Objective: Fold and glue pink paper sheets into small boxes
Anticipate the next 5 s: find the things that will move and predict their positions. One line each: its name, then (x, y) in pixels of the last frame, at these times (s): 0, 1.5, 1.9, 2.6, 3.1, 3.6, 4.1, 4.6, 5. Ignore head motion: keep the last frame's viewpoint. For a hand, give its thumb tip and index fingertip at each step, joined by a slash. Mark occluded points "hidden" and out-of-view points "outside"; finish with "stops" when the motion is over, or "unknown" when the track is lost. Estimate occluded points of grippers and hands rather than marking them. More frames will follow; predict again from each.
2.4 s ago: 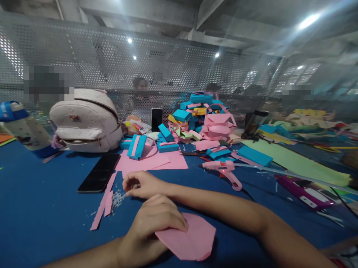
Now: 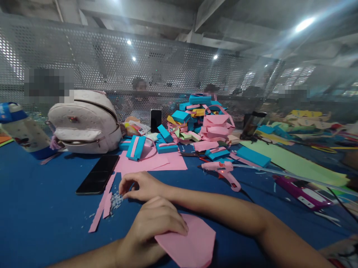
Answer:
partly folded pink paper box: (186, 241) (186, 241) (186, 241) (186, 241) (186, 241) (186, 242) (186, 242) (187, 244) (190, 247)
left hand: (184, 241)/(192, 236) (183, 240)/(190, 235) (183, 241)/(191, 236) (184, 241)/(192, 236) (183, 241)/(192, 236) (183, 241)/(191, 236) (183, 241)/(192, 236) (183, 244)/(193, 237) (179, 257)/(194, 246)
right hand: (124, 198)/(122, 195) (125, 202)/(124, 199) (128, 199)/(124, 196) (129, 199)/(125, 195) (126, 204)/(126, 195) (125, 204)/(126, 194) (127, 200)/(125, 195) (125, 195)/(127, 187) (152, 186)/(157, 188)

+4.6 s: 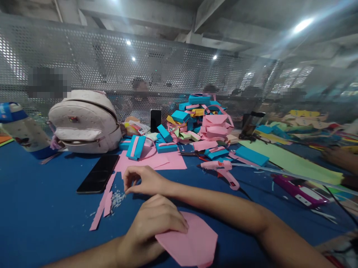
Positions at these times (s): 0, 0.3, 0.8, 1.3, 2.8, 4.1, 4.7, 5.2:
partly folded pink paper box: (187, 240) (190, 243) (189, 240) (185, 227) (178, 200) (171, 192) (172, 195) (175, 196)
left hand: (183, 240)/(192, 233) (179, 253)/(193, 243) (178, 238)/(187, 233) (175, 235)/(186, 226) (172, 204)/(178, 195) (159, 175)/(160, 188) (157, 178)/(148, 197) (162, 176)/(153, 194)
right hand: (126, 194)/(128, 185) (153, 184)/(158, 186) unknown

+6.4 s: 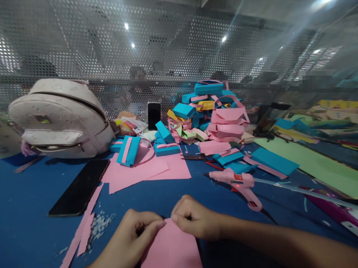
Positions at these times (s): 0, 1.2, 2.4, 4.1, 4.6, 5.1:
partly folded pink paper box: (171, 249) (171, 238) (169, 235) (160, 200) (159, 195) (170, 239)
left hand: (165, 216)/(160, 245) (159, 205)/(160, 212) (153, 201)/(141, 223) (121, 192)/(140, 176) (135, 189)/(140, 186) (145, 191)/(155, 187)
right hand: (167, 222)/(192, 221) (171, 197)/(189, 209) (173, 194)/(190, 204) (187, 175)/(185, 176) (188, 224)/(178, 185) (186, 225)/(177, 220)

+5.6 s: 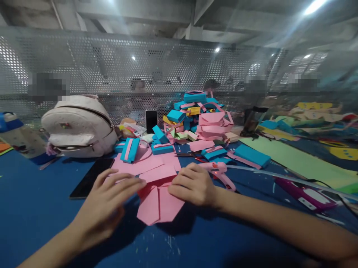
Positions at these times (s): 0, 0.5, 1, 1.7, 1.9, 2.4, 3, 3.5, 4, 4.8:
partly folded pink paper box: (159, 195) (162, 190) (166, 193) (162, 176) (161, 180) (161, 186) (161, 185) (161, 185) (160, 188) (162, 193)
left hand: (123, 194)/(143, 183) (147, 197)/(156, 192) (155, 196)/(161, 192) (150, 184)/(147, 173) (151, 184)/(146, 164) (147, 190)/(152, 175) (153, 197)/(154, 187) (153, 197)/(152, 191) (155, 197)/(154, 193) (160, 202)/(158, 202)
right hand: (173, 186)/(169, 189) (171, 188)/(165, 186) (174, 189)/(174, 191) (174, 180)/(177, 171) (173, 182)/(176, 169) (174, 187)/(171, 182) (173, 192)/(169, 184) (172, 193)/(171, 186) (171, 194)/(170, 190) (167, 203)/(167, 199)

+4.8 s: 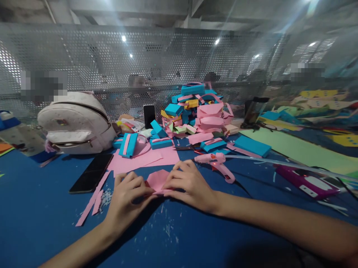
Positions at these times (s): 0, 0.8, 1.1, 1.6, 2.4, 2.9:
left hand: (156, 193)/(155, 193) (160, 194)/(156, 195) (159, 195)/(158, 197) (150, 190)/(157, 192) (147, 188)/(151, 189) (156, 191)/(157, 192)
right hand: (164, 193)/(164, 190) (162, 195)/(165, 192) (162, 194)/(167, 194) (167, 186)/(168, 188) (170, 182)/(171, 185) (163, 191)/(164, 191)

